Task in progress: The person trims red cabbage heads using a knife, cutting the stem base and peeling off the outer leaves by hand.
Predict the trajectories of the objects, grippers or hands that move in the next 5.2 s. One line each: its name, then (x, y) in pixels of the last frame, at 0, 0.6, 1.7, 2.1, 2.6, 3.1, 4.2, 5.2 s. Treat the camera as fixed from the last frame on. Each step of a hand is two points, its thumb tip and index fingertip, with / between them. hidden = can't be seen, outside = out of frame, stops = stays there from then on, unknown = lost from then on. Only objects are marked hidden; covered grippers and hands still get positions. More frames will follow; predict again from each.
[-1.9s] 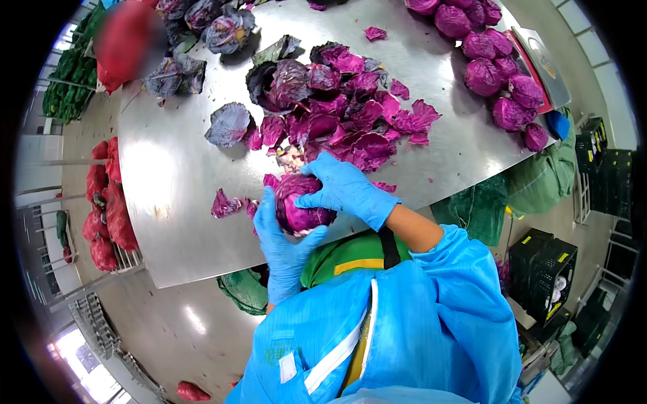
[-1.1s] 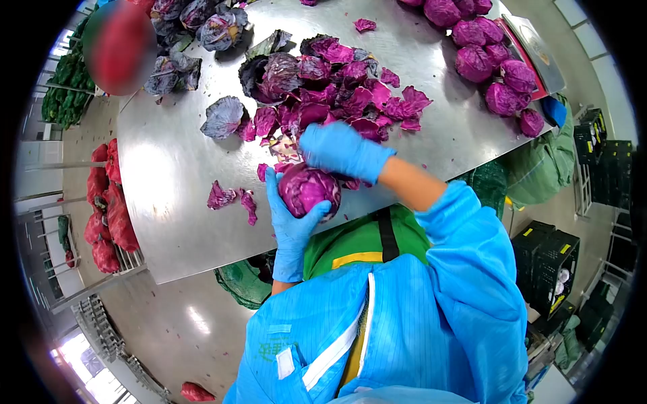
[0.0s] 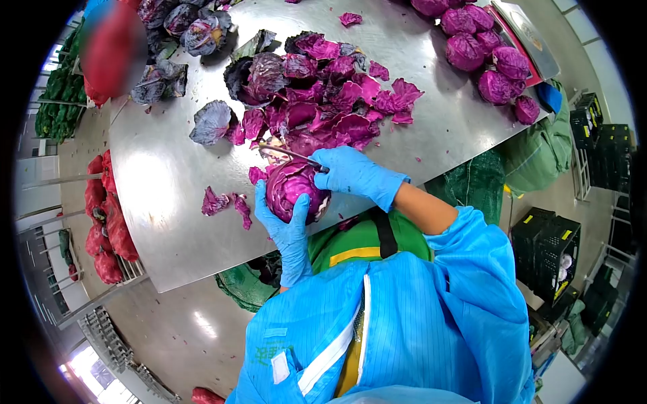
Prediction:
red cabbage head: (296, 192) (277, 199) (289, 195) (294, 201) (293, 205) (293, 206) (296, 202) (270, 202)
knife with wooden handle: (301, 158) (334, 132) (304, 176) (307, 178) (311, 180) (313, 180) (315, 178) (284, 165)
left hand: (305, 196)/(262, 184) (254, 205)/(248, 191) (271, 180)/(272, 161) (311, 216)/(265, 176) (310, 217)/(266, 188) (319, 225)/(266, 194) (319, 220)/(262, 190) (286, 220)/(237, 197)
right hand: (315, 180)/(316, 167) (357, 147)/(346, 126) (300, 208)/(302, 159) (325, 161)/(319, 142) (310, 197)/(307, 167) (313, 199)/(303, 153) (309, 207)/(309, 160) (276, 182)/(274, 161)

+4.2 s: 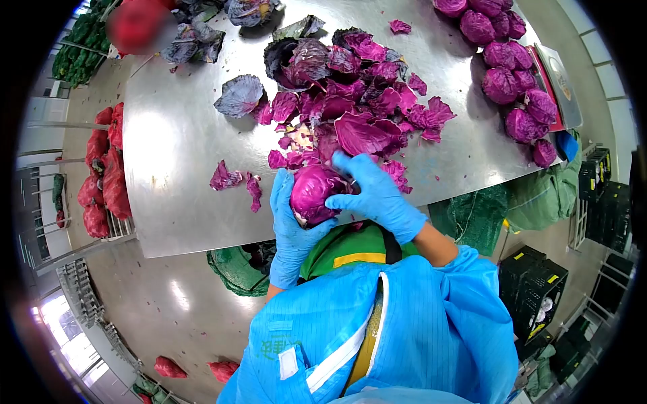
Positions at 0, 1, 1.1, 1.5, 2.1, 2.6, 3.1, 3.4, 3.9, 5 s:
red cabbage head: (318, 195) (292, 190) (295, 191) (283, 203) (312, 198) (305, 206) (298, 194) (303, 188) (304, 196) (305, 184)
knife with wooden handle: (342, 176) (312, 148) (322, 147) (380, 85) (331, 149) (333, 172) (309, 185) (320, 155) (317, 136) (317, 168)
left hand: (336, 217)/(287, 177) (306, 211)/(256, 177) (305, 214)/(262, 175) (248, 221)/(264, 192) (330, 251)/(253, 176) (329, 241)/(255, 173) (317, 207)/(271, 175) (319, 208)/(273, 173) (320, 213)/(276, 177) (325, 200)/(279, 167)
right hand: (330, 202)/(339, 156) (303, 172)/(305, 150) (312, 164)/(318, 152) (379, 115)/(389, 97) (342, 147)/(315, 175) (322, 172)/(316, 184) (333, 199)/(327, 173) (302, 203)/(313, 165) (319, 151)/(316, 145) (331, 176)/(331, 173)

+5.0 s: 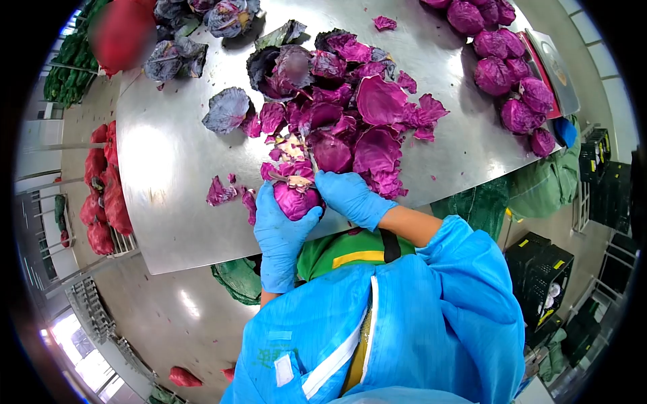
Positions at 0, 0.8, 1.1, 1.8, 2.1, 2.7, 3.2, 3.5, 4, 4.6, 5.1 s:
red cabbage head: (297, 196) (271, 230) (303, 197) (306, 181) (307, 184) (303, 193) (307, 183) (306, 184) (307, 173) (248, 198) (277, 200)
knife with wooden handle: (305, 184) (300, 144) (300, 144) (300, 144) (300, 144) (300, 144) (300, 144) (300, 144) (300, 144) (318, 131) (328, 121)
left hand: (319, 211)/(270, 181) (288, 271)/(237, 194) (298, 235)/(244, 189) (306, 239)/(297, 239) (272, 214)/(263, 197) (264, 204)/(258, 181) (286, 208)/(259, 178) (277, 207)/(258, 180) (282, 205)/(254, 181) (230, 206)/(267, 168) (264, 219)/(254, 190)
right hand: (324, 185)/(324, 182) (335, 201)/(303, 170) (347, 183)/(299, 178) (332, 214)/(322, 126) (330, 226)/(324, 126) (317, 236)/(318, 133) unknown

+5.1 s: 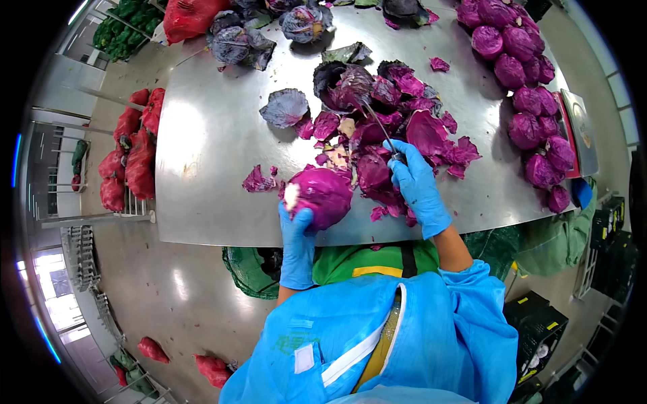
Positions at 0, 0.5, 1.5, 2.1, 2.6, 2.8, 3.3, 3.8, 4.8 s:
red cabbage head: (318, 198) (334, 199) (342, 193) (341, 193) (335, 198) (333, 197) (334, 196) (337, 197) (325, 228)
knife with wooden handle: (386, 138) (362, 186) (400, 151) (374, 174) (355, 192) (352, 188) (353, 186) (361, 186) (389, 149)
left hand: (306, 210)/(297, 185) (355, 217)/(308, 181) (362, 210)/(316, 171) (360, 213)/(315, 171) (354, 219)/(313, 174) (349, 217)/(311, 176) (353, 215)/(310, 176) (357, 214)/(310, 177) (341, 247)/(299, 204)
right hand: (390, 163)/(391, 142) (365, 204)/(370, 199) (376, 181)/(389, 170) (374, 169)/(382, 153) (361, 208)/(364, 202) (357, 205)/(363, 202) (357, 206)/(364, 200) (364, 196)/(371, 194) (388, 165)/(411, 136)

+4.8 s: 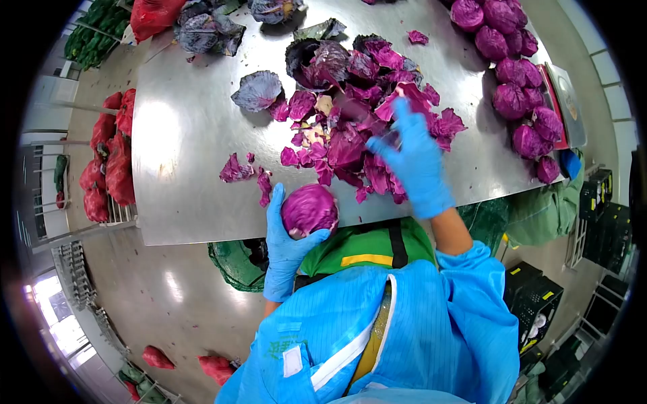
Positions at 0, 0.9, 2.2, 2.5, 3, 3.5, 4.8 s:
red cabbage head: (309, 212) (316, 184) (314, 177) (318, 187) (319, 197) stops
knife with wooden handle: (372, 121) (346, 180) (328, 160) (341, 151) (345, 151) (337, 178) (331, 162)
left hand: (328, 231)/(279, 190) (332, 205)/(291, 155) (330, 199)/(283, 159) (334, 206)/(285, 163) (329, 210)/(305, 165) (323, 204)/(295, 164) (329, 207)/(287, 166)
right hand: (371, 140)/(394, 108) (351, 191)/(351, 177) (336, 172)/(343, 172) (335, 166)/(340, 159) (329, 176)/(330, 144) (325, 201)/(323, 162) (324, 192)/(327, 173)

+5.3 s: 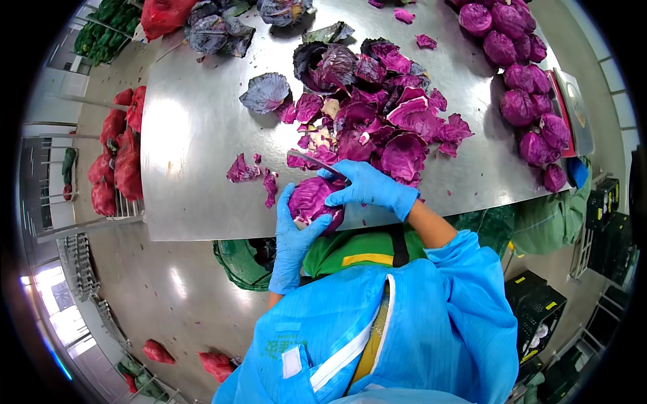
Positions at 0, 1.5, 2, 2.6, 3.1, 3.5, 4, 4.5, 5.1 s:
red cabbage head: (315, 204) (316, 188) (314, 201) (322, 188) (306, 194) (317, 181) (304, 196) (299, 190) (308, 198)
knife with wooden handle: (326, 168) (337, 153) (378, 101) (345, 170) (379, 162) (348, 176) (370, 94) (314, 203) hidden
left hand: (328, 219)/(291, 185) (322, 198)/(293, 170) (326, 223)/(289, 173) (338, 211)/(301, 164) (321, 209)/(277, 177) (328, 205)/(289, 160) (315, 210)/(276, 176) (322, 208)/(272, 171) (317, 227)/(291, 176)
right hand: (328, 205)/(321, 173) (329, 187)/(338, 157) (386, 124)/(388, 104) (337, 193)/(345, 175) (382, 177)/(391, 172) (339, 193)/(339, 161) (361, 140)/(375, 89) (321, 195)/(311, 169) (339, 167)/(344, 130)

